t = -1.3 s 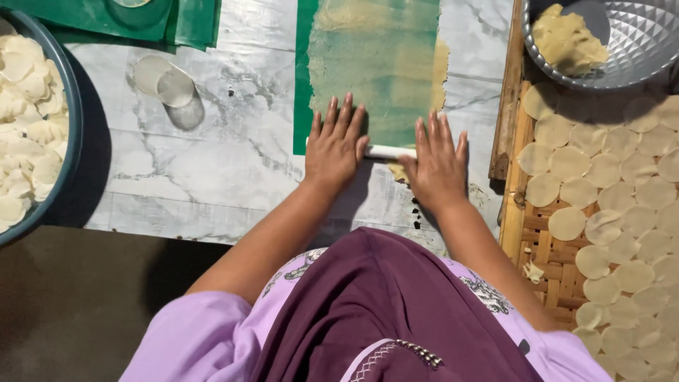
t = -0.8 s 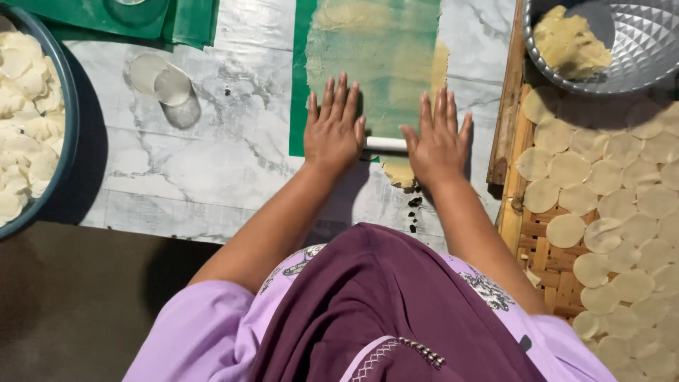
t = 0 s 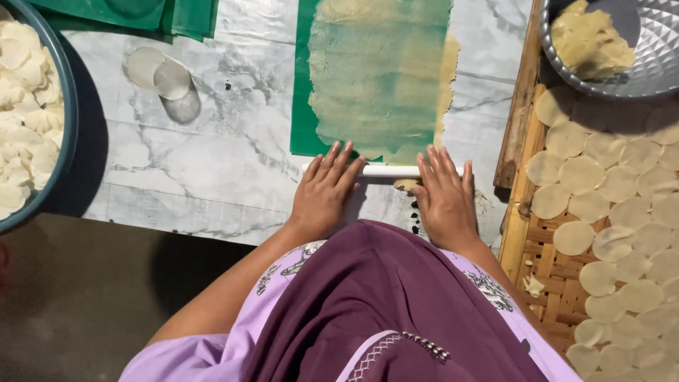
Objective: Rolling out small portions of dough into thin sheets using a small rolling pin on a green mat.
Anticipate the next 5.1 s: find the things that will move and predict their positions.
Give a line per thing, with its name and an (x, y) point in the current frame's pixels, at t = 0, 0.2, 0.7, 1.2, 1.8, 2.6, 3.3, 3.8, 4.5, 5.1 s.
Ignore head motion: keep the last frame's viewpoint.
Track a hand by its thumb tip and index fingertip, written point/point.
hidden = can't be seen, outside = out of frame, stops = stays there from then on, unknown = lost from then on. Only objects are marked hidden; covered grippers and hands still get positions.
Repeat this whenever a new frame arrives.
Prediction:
small white rolling pin: (384, 171) (380, 166) (373, 163) (375, 150) (382, 162) (392, 17) outside outside outside (371, 49)
left hand: (359, 185)/(365, 158) (354, 178)/(352, 145) (352, 168)/(348, 134) (362, 149)/(366, 140) (370, 163)/(373, 149) outside outside outside outside (322, 100)/(320, 68)
right hand: (412, 187)/(418, 155) (398, 183)/(413, 144) (390, 173)/(411, 134) (426, 163)/(422, 162) (417, 177)/(413, 157) outside outside outside (422, 1)/outside (412, 80)/(410, 58)

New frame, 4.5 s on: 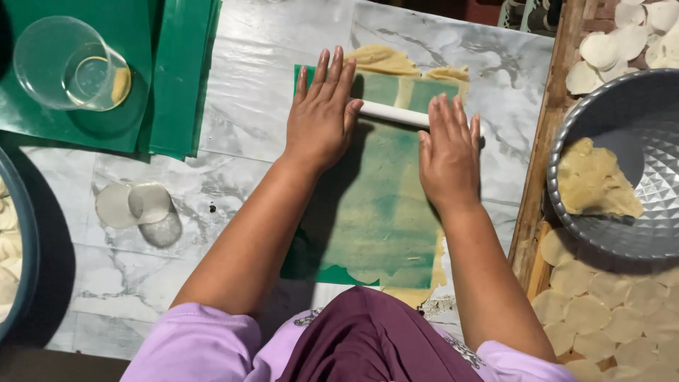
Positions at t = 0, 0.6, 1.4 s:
small white rolling pin: (393, 115) (369, 175) (382, 224)
left hand: (359, 100)/(353, 59) (318, 236)/(315, 207) (376, 301)/(401, 293)
right hand: (424, 134)/(432, 101) (412, 201)/(410, 183) (401, 323)/(397, 310)

